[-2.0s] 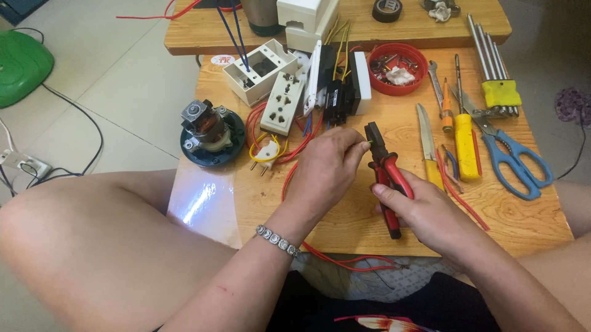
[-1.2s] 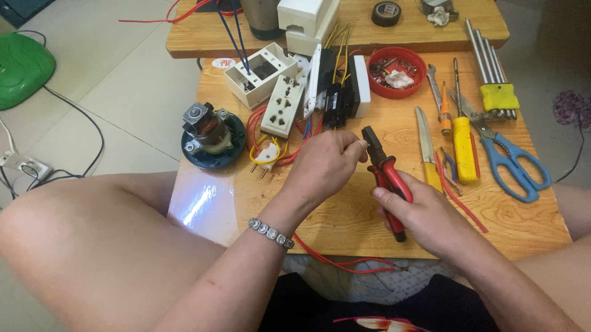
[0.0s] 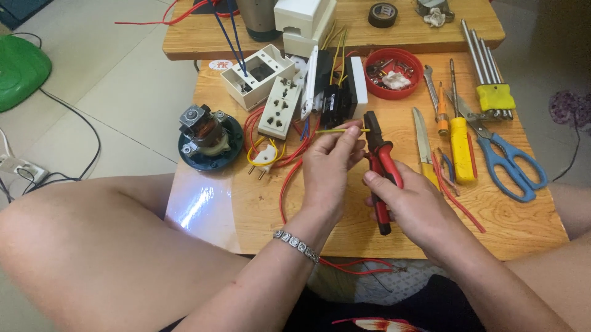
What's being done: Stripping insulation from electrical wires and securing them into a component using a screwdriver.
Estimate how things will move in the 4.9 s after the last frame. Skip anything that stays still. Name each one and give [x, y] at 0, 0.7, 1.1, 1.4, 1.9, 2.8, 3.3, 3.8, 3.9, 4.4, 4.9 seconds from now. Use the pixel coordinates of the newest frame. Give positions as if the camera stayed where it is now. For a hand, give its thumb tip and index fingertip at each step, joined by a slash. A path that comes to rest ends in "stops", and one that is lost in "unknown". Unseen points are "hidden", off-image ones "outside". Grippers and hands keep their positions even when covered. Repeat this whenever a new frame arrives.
red and black pliers: [381, 164] [380, 168] [376, 173] [374, 186] [372, 189] [362, 194] [369, 183] [366, 184] [364, 185] [366, 186] [387, 194]
short yellow-green wire: [342, 131] [339, 129] [329, 123] [320, 118] [329, 123] [329, 117] [328, 112] [327, 109] stops
left hand: [355, 131]/[356, 131] [356, 126]/[355, 143] [337, 118]/[344, 129] [321, 113]/[334, 111] [325, 118]/[335, 111] [327, 113]/[344, 106] [326, 106]/[343, 106] [325, 102]/[340, 102] [324, 103]/[339, 103] [331, 109]/[338, 95] [325, 99]/[333, 93]
right hand: [369, 176]/[369, 180] [363, 184]/[366, 186] [367, 186]/[362, 187] [374, 199]/[361, 204] [370, 202]/[358, 210] [372, 195]/[340, 194] [365, 206]/[367, 206] [366, 204]/[358, 209] [371, 197]/[344, 191] [363, 204]/[362, 217] [382, 216]/[374, 215]

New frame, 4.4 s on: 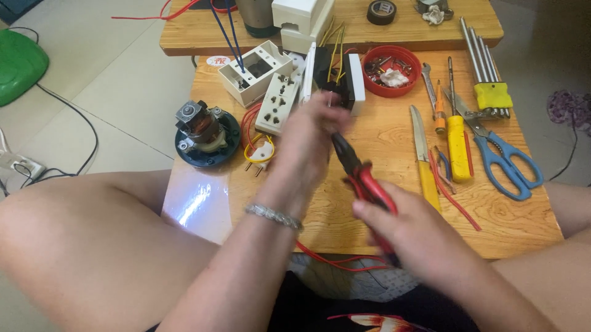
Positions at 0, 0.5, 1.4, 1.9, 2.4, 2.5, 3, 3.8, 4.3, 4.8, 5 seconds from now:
red and black pliers: [363, 184] [384, 193] [392, 162] [389, 160] [398, 157] [402, 158] [405, 164] [402, 164] [409, 153] [399, 161] [399, 165]
short yellow-green wire: [323, 104] [323, 102] [354, 126] [357, 124] [359, 120] [359, 120] [362, 119] [365, 118] [356, 116] [342, 127] [342, 126]
left hand: [328, 107]/[335, 93] [322, 97]/[330, 91] [355, 126]/[351, 122] [350, 125]/[352, 128] [353, 122]/[365, 130] [355, 122]/[367, 126] [360, 128]/[359, 125] [360, 121]/[368, 127] [353, 120]/[354, 119] [354, 123]/[352, 120] [351, 124]/[349, 122]
right hand: [359, 203]/[359, 215] [379, 215]/[371, 214] [380, 184]/[388, 169] [382, 182]/[389, 164] [393, 178]/[392, 178] [398, 177]/[396, 161] [406, 179]/[400, 188] [402, 173]/[388, 184] [399, 172]/[407, 160] [392, 178]/[402, 162] [392, 185]/[392, 187]

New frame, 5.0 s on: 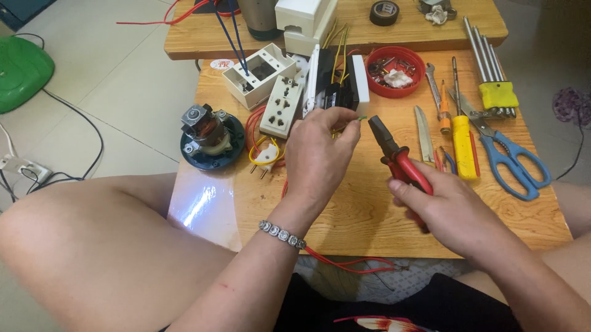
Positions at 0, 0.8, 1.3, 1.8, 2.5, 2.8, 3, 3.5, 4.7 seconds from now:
red and black pliers: [402, 165] [403, 173] [407, 173] [383, 183] [382, 183] [380, 182] [379, 184] [385, 190] [378, 191]
short yellow-green wire: [344, 126] [347, 133] [353, 108] [341, 115] [338, 108] [337, 110] [338, 109] [343, 110] [333, 114]
left hand: [354, 124]/[351, 122] [359, 131]/[358, 133] [363, 127]/[324, 72] [335, 111]/[353, 111] [336, 115]/[352, 109] [336, 114]/[351, 108] [340, 119]/[356, 112] [340, 111]/[353, 109] [318, 97]/[337, 91]
right hand: [395, 184]/[395, 187] [398, 190]/[396, 200] [406, 189]/[392, 190] [384, 199]/[370, 199] [380, 197]/[369, 199] [378, 196]/[366, 198] [377, 199]/[364, 201] [401, 191]/[357, 193] [379, 205]/[354, 201]

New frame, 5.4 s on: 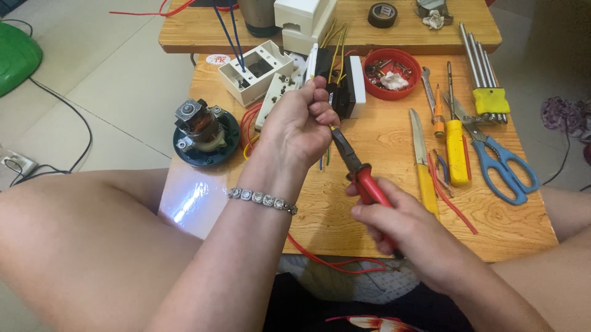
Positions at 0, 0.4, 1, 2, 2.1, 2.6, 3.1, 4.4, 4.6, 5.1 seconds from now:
red and black pliers: [365, 183] [369, 184] [369, 183] [371, 184] [372, 189] [382, 185] [373, 191] [391, 198] [382, 194] [410, 213]
short yellow-green wire: [324, 113] [326, 114] [326, 119] [327, 118] [326, 121] [332, 127] [329, 130] [338, 126] [333, 131] [338, 127]
left hand: [311, 79]/[317, 78] [314, 75]/[319, 74] [317, 83]/[317, 76] [313, 74]/[317, 74] [314, 74]/[317, 76] [318, 79]/[320, 82] [320, 85]/[319, 88] [325, 78]/[329, 80] [322, 88]/[322, 87] [239, 30]/[240, 30]
right hand: [361, 208]/[345, 192] [385, 197]/[340, 196] [363, 214]/[366, 191] [365, 212]/[361, 199] [384, 206]/[343, 201] [379, 214]/[396, 174] [373, 225]/[362, 215] [420, 205]/[364, 209] [381, 226]/[394, 187] [403, 237]/[405, 229]

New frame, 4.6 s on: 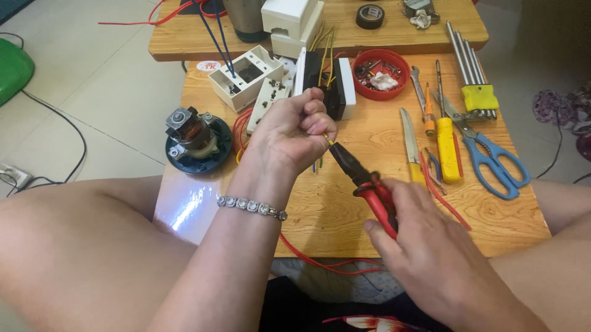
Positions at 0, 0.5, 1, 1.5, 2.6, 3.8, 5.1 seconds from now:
red and black pliers: [372, 194] [403, 211] [395, 162] [379, 168] [379, 168] [390, 160] [396, 172]
short yellow-green wire: [324, 133] [329, 129] [334, 125] [338, 121] [362, 147] [350, 149] [366, 111]
left hand: [311, 91]/[312, 90] [227, 37]/[228, 37] [293, 93]/[302, 93] [314, 98]/[327, 95] [356, 159]/[360, 157] [351, 158]/[352, 151] [397, 119]/[403, 123]
right hand: [373, 225]/[385, 186] [396, 235]/[400, 228] [392, 175]/[416, 147] [374, 158]/[376, 139] [387, 135]/[383, 144] [390, 179]/[405, 170] [423, 109]/[416, 107]

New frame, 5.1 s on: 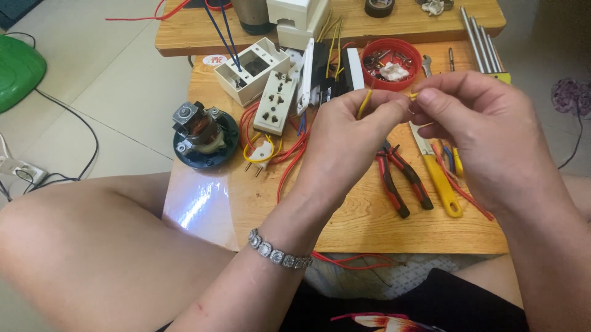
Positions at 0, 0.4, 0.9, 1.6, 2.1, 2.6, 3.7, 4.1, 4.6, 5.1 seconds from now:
red and black pliers: [392, 166] [392, 166] [392, 166] [392, 166] [392, 166] [381, 169] [368, 169] [371, 170] [382, 119] [384, 119]
short yellow-green wire: [368, 100] [363, 105] [380, 127] [387, 130] [364, 135] [341, 141] [335, 141] [337, 146] [358, 89] [349, 100]
left hand: [399, 106]/[406, 111] [390, 113]/[390, 120] [395, 141]/[385, 148] [404, 135]/[406, 147] [342, 127]/[355, 129] [341, 145]/[343, 141] [344, 142]/[345, 140] [348, 146]/[346, 144] [357, 96]/[360, 89] [346, 120]/[333, 115]
right hand: [427, 96]/[420, 94] [415, 108]/[410, 103] [420, 134]/[420, 131] [471, 130]/[472, 122] [389, 177]/[419, 157] [388, 180]/[388, 191] [379, 196]/[370, 169] [379, 198]/[368, 176] [373, 142]/[373, 132] [376, 146]/[376, 148]

